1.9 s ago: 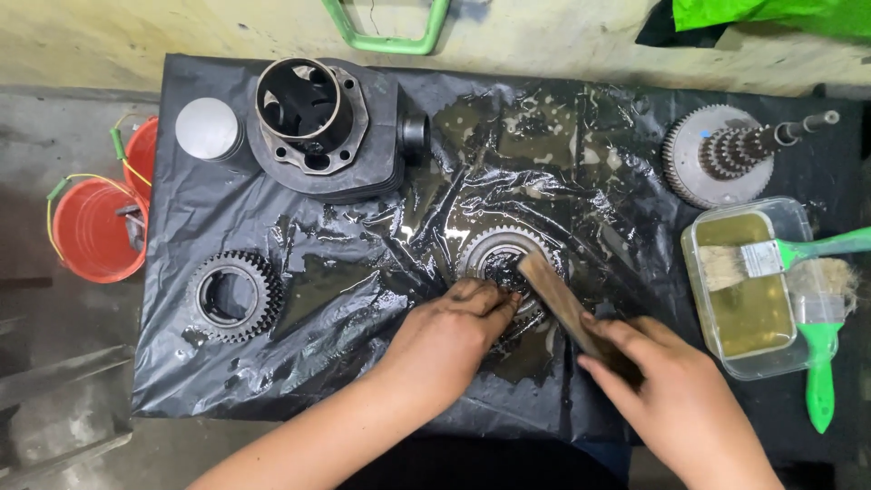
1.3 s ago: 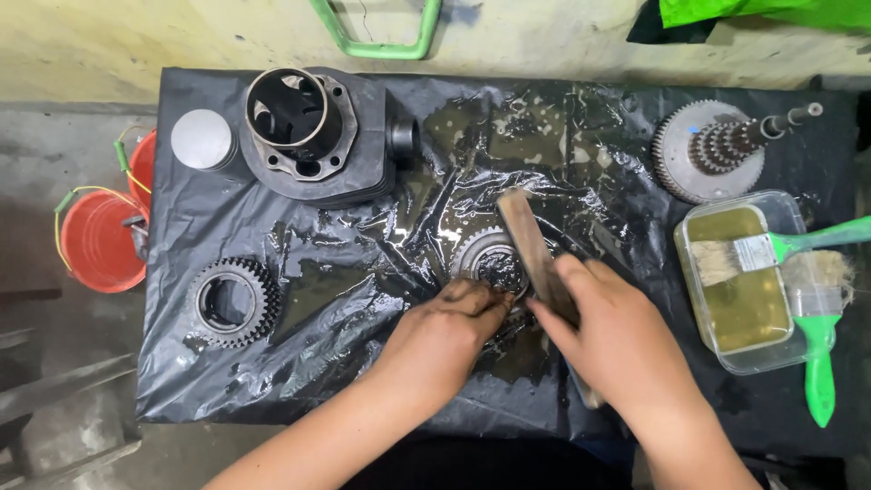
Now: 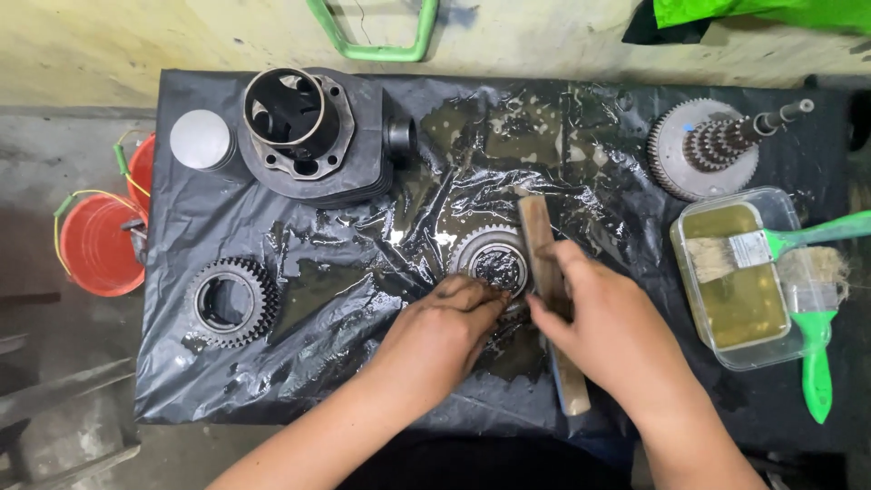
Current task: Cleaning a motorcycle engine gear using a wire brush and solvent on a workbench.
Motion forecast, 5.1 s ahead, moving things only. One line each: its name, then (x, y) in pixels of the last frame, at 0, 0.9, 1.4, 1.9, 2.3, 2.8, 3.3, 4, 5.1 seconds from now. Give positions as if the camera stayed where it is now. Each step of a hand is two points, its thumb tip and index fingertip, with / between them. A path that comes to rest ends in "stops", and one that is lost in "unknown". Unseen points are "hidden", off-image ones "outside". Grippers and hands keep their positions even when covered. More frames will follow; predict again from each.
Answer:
dark steel ring gear: (495, 268) (501, 273) (501, 273) (503, 273) (503, 276) (505, 233) (500, 208) (495, 212) (473, 209)
wooden-handled wire brush: (554, 305) (617, 312) (613, 312) (608, 319) (616, 321) (615, 324) (612, 324) (596, 292) (615, 329)
left hand: (488, 328)/(507, 297) (423, 289)/(411, 287) (479, 336)/(487, 291) (497, 330)/(488, 304) (494, 361)/(489, 298) (503, 265)/(504, 255) (484, 224)/(485, 227) (472, 215)/(478, 230) (453, 224)/(451, 212)
right hand: (533, 306)/(546, 259) (607, 324)/(626, 264) (602, 327)/(618, 264) (596, 332)/(609, 269) (605, 336)/(622, 272) (607, 340)/(620, 273) (601, 340)/(614, 275) (584, 312)/(599, 250) (612, 327)/(614, 268)

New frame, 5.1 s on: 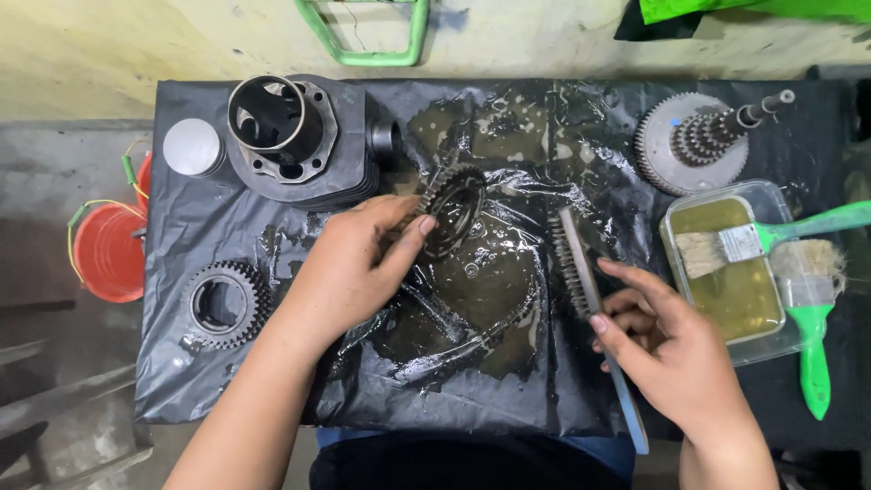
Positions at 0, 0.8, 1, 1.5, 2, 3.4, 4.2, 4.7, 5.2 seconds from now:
dark steel ring gear: (450, 211) (433, 247) (439, 262) (452, 270) (463, 255) (475, 268) (468, 261) (456, 254) (457, 257)
wooden-handled wire brush: (602, 328) (615, 333) (615, 335) (606, 357) (548, 345) (494, 295) (494, 287) (486, 304) (468, 318)
left hand: (430, 226)/(431, 214) (395, 256)/(408, 257) (399, 271)/(402, 275) (419, 277)/(422, 258) (444, 264)/(453, 218) (473, 298)/(472, 230) (466, 281)/(471, 221) (452, 276)/(460, 216) (451, 278)/(456, 220)
right hand: (598, 326)/(600, 266) (616, 332)/(616, 273) (617, 332)/(616, 274) (601, 343)/(597, 283) (547, 350)/(543, 278) (492, 287)/(516, 215) (489, 266)/(511, 213) (483, 281)/(500, 222) (463, 304)/(491, 240)

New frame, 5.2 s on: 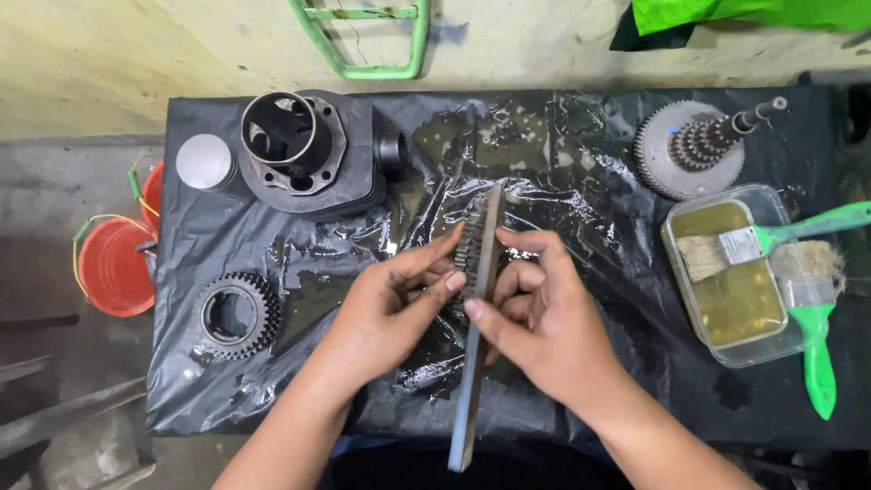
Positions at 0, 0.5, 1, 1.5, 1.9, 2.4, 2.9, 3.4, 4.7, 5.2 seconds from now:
dark steel ring gear: (465, 264) (464, 264) (469, 267) (467, 266) (474, 262) (483, 261) (457, 254) (434, 240) (433, 231) (441, 241)
wooden-handled wire brush: (478, 324) (483, 292) (489, 284) (486, 298) (494, 294) (500, 284) (500, 289) (478, 320) (473, 335) (486, 323)
left hand: (460, 284)/(464, 228) (462, 286)/(466, 232) (464, 276)/(467, 223) (462, 271)/(469, 219) (473, 278)/(477, 217) (465, 275)/(474, 229) (443, 262)/(445, 228) (405, 253)/(428, 237) (408, 246)/(430, 225) (412, 253)/(440, 243)
right hand: (472, 310)/(498, 247) (480, 277)/(506, 223) (490, 257)/(513, 208) (483, 280)/(506, 228) (492, 270)/(516, 227) (502, 260)/(519, 216) (500, 275)/(517, 216) (458, 333)/(473, 260) (457, 345)/(479, 279) (466, 332)/(492, 273)

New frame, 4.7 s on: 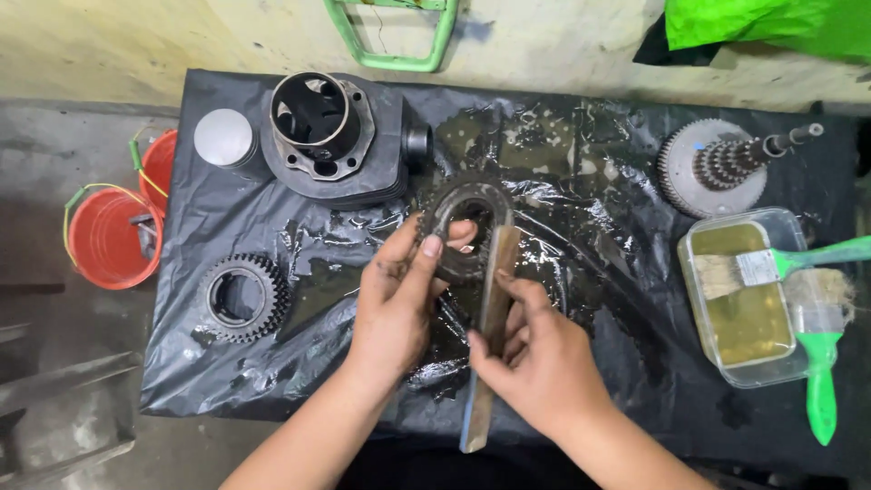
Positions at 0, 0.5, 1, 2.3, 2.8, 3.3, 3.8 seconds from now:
dark steel ring gear: (465, 229) (474, 240) (484, 249) (479, 253) (502, 266) (503, 274) (502, 320)
wooden-handled wire brush: (490, 336) (505, 325) (527, 304) (574, 306) (580, 284) (593, 272) (597, 254)
left hand: (439, 242)/(462, 223) (443, 249)/(472, 241) (459, 262)/(486, 248) (434, 255)/(459, 240) (455, 269)/(475, 240) (437, 269)/(457, 272) (463, 256)/(533, 292)
right hand: (473, 345)/(498, 280) (485, 332)/(515, 275) (510, 308)/(540, 250) (581, 284)/(589, 232) (603, 269)/(595, 238) (557, 286)/(589, 227) (552, 291)/(592, 207)

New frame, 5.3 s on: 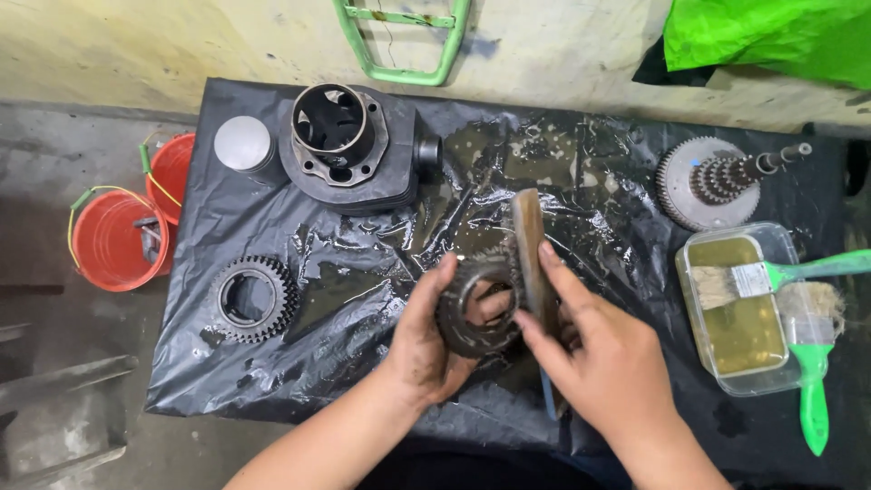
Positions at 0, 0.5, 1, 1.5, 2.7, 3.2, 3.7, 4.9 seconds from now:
dark steel ring gear: (483, 304) (481, 281) (456, 268) (450, 271) (480, 293) (463, 279) (458, 269) (496, 290)
wooden-handled wire brush: (542, 302) (547, 300) (521, 332) (511, 350) (544, 307) (528, 314) (515, 345) (554, 301)
left hand: (452, 260)/(509, 271) (446, 241)/(505, 237) (405, 239)/(477, 209) (393, 249)/(465, 206) (439, 260)/(500, 237) (415, 245)/(484, 231) (415, 230)/(472, 225) (458, 253)/(511, 236)
right hand: (523, 324)/(545, 253) (528, 322)/(561, 253) (503, 352)/(529, 279) (492, 368)/(522, 294) (525, 314)/(558, 246) (507, 327)/(536, 259) (497, 362)/(519, 284) (538, 309)/(573, 243)

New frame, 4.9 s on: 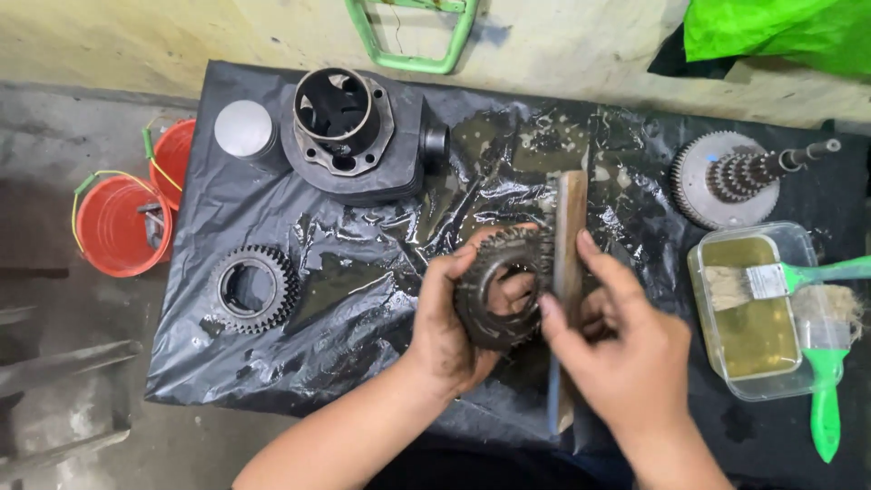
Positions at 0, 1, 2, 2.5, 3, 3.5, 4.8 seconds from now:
dark steel ring gear: (505, 289) (475, 269) (463, 255) (461, 260) (469, 277) (497, 287) (479, 259)
wooden-handled wire brush: (565, 301) (530, 338) (515, 363) (513, 363) (522, 348) (548, 326) (528, 337)
left hand: (467, 250)/(522, 233) (421, 244)/(490, 208) (404, 233)/(479, 198) (403, 235)/(478, 205) (420, 254)/(496, 218) (455, 265)/(522, 234) (427, 229)/(499, 206)
right hand: (548, 309)/(586, 241) (512, 347)/(546, 276) (498, 379)/(523, 304) (496, 385)/(522, 306) (502, 362)/(535, 290) (527, 337)/(570, 274) (510, 353)/(542, 285)

